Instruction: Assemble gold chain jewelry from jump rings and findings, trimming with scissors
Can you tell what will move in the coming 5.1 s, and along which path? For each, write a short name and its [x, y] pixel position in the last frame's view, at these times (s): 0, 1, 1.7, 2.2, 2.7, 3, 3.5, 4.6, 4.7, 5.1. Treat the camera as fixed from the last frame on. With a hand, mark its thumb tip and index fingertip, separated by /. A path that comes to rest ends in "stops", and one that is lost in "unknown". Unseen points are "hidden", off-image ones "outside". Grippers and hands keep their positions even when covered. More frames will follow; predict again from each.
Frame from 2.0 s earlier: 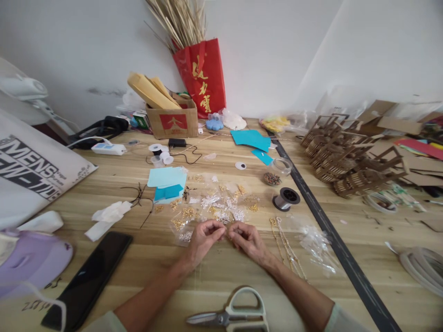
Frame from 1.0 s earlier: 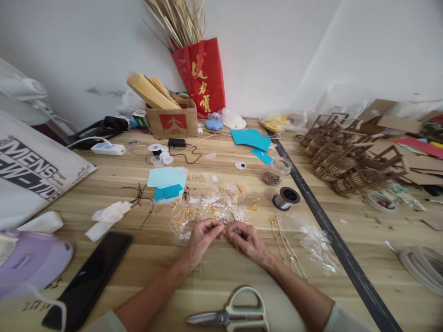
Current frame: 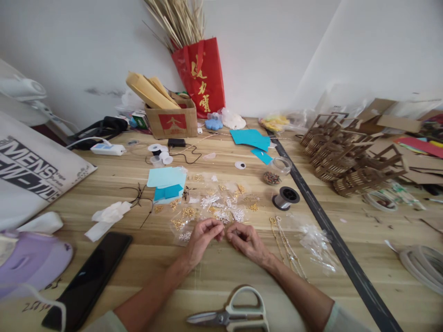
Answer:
small gold beaded piece on clear thread: [226, 230] [227, 231] [227, 231] [228, 233] [228, 233] [228, 234] [228, 237] stops
left hand: [225, 226]/[225, 232] [227, 230]/[225, 234] [226, 232]/[227, 236] [225, 230]/[224, 236] [224, 229]/[223, 233] [224, 229]/[223, 234] [227, 233]/[227, 239] stops
right hand: [228, 235]/[228, 241] [228, 234]/[228, 239] [228, 234]/[229, 239] [229, 231]/[226, 234] [233, 227]/[228, 228] [233, 226]/[230, 226] [230, 232]/[223, 224] [231, 234]/[229, 239] [231, 233]/[230, 238] [233, 228]/[233, 234]

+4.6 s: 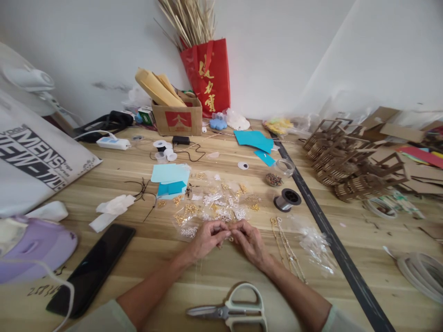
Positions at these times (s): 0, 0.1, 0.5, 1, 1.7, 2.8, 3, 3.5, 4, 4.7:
small gold beaded piece on clear thread: [230, 237] [230, 236] [233, 236] [234, 237] [232, 235] [230, 234] [230, 233] [231, 232] [230, 233] [228, 228]
left hand: [231, 234]/[229, 238] [232, 233]/[229, 237] [231, 233]/[230, 235] [232, 240]/[233, 236] [228, 238]/[234, 237] [232, 235]/[230, 237] [233, 233]/[231, 233] [233, 233]/[232, 236] [235, 236]/[230, 239] [229, 226]/[224, 230]
right hand: [233, 231]/[231, 236] [233, 230]/[232, 236] [236, 226]/[235, 232] [236, 227]/[236, 231] [235, 229]/[232, 232] [233, 231]/[232, 237] [234, 229]/[233, 234] [234, 229]/[232, 234] [232, 230]/[230, 235] [232, 231]/[230, 224]

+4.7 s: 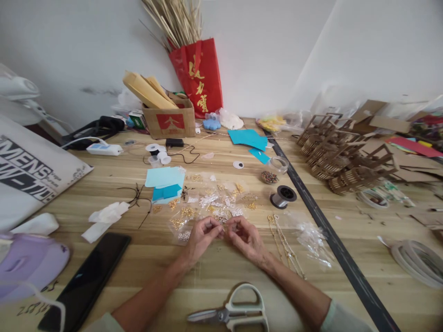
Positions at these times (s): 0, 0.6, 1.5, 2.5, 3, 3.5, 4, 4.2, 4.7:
left hand: [225, 227]/[221, 232] [220, 223]/[218, 229] [222, 234]/[224, 238] [222, 232]/[224, 229] [228, 233]/[224, 228] [229, 235]/[223, 231] [228, 235]/[223, 236] [228, 236]/[224, 237] [228, 238]/[228, 239]
right hand: [229, 232]/[226, 226] [229, 229]/[225, 231] [227, 233]/[221, 231] [229, 230]/[225, 232] [228, 232]/[224, 233] [227, 233]/[223, 235] [229, 231]/[225, 229] stops

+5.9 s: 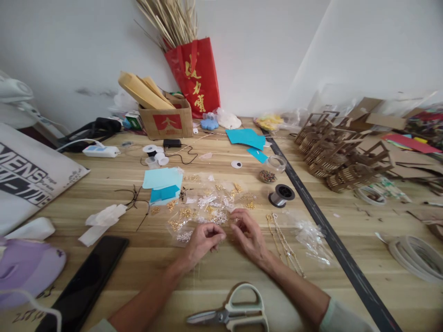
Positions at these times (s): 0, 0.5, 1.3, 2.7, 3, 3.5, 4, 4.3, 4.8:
right hand: [233, 226]/[229, 220] [227, 232]/[222, 234] [222, 232]/[225, 236] [223, 233]/[223, 238] [225, 237]/[222, 243] [225, 242]/[218, 241] [225, 239]/[219, 237] [222, 235]/[221, 234] [222, 234]/[224, 233]

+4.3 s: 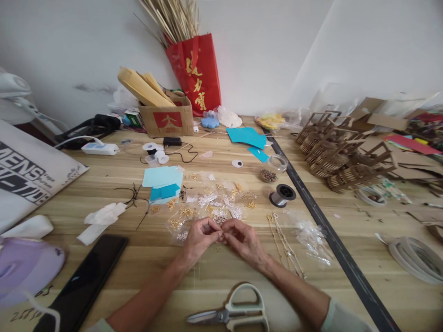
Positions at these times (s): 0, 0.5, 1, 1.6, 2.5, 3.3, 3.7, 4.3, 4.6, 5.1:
right hand: [223, 235]/[222, 233] [223, 234]/[225, 232] [224, 233]/[222, 234] [224, 231]/[225, 235] [227, 230]/[230, 235] [228, 234]/[227, 239] [227, 242]/[220, 242] [227, 238]/[220, 241] stops

